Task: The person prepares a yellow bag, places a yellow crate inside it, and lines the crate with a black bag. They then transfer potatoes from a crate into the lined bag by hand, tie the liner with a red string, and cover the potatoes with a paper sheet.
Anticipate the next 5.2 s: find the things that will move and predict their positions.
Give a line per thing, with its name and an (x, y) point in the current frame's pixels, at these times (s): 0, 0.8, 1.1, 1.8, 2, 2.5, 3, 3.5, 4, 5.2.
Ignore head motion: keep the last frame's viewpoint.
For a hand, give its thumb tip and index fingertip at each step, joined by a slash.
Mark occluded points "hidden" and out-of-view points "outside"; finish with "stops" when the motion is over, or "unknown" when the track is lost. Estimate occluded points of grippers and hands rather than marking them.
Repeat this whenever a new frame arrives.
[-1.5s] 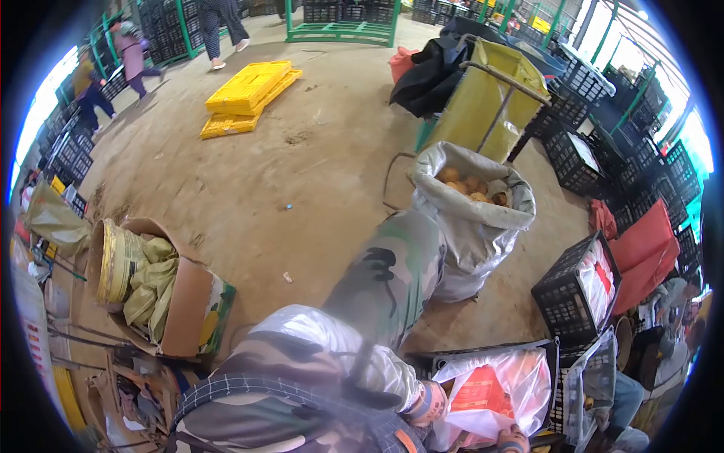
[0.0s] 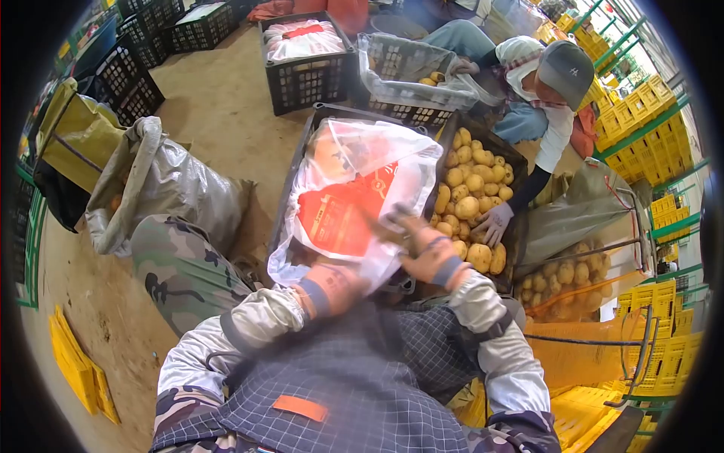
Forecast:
white plastic liner bag: (356, 198) (364, 205) (361, 207) (361, 191) (361, 191) (360, 185) (359, 178) (358, 193) stops
red printed paper sheet: (345, 204) (345, 204) (345, 204) (345, 204) (345, 204) (345, 204) (345, 204) (345, 204) (349, 194) (679, 254)
small knife: (387, 230) (429, 289) (440, 287) (443, 286) (477, 251) (412, 161) (426, 133) (426, 142) (468, 174) hidden
left hand: (354, 292)/(354, 285) (303, 276)/(300, 261) (291, 265)/(296, 258) (256, 225)/(257, 218) (318, 222)/(321, 209) (328, 162)/(324, 134) (346, 100)/(343, 94) (339, 92)/(344, 100) (343, 229)/(361, 196) (387, 162)/(384, 164)
right hand: (405, 252)/(397, 226) (451, 297)/(440, 287) (455, 296)/(447, 283) (464, 284)/(453, 276) (484, 258)/(479, 248) (427, 173)/(422, 157) (429, 141)/(430, 131) (431, 144)/(430, 137) (466, 180)/(465, 175) (675, 272)/(670, 271)

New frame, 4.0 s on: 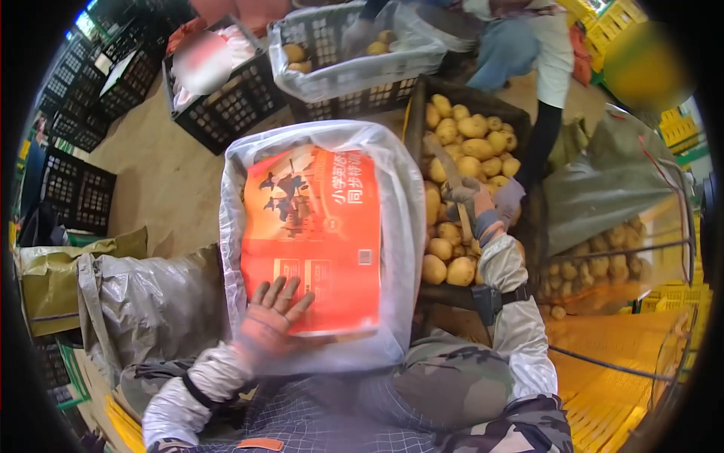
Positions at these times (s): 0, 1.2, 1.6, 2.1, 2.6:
small knife: (452, 181) hidden hidden (284, 270) (231, 253)
left hand: (295, 328)/(301, 284) (247, 375)/(259, 347) (218, 348)/(231, 331) (235, 339)/(235, 314) (199, 316)/(202, 308)

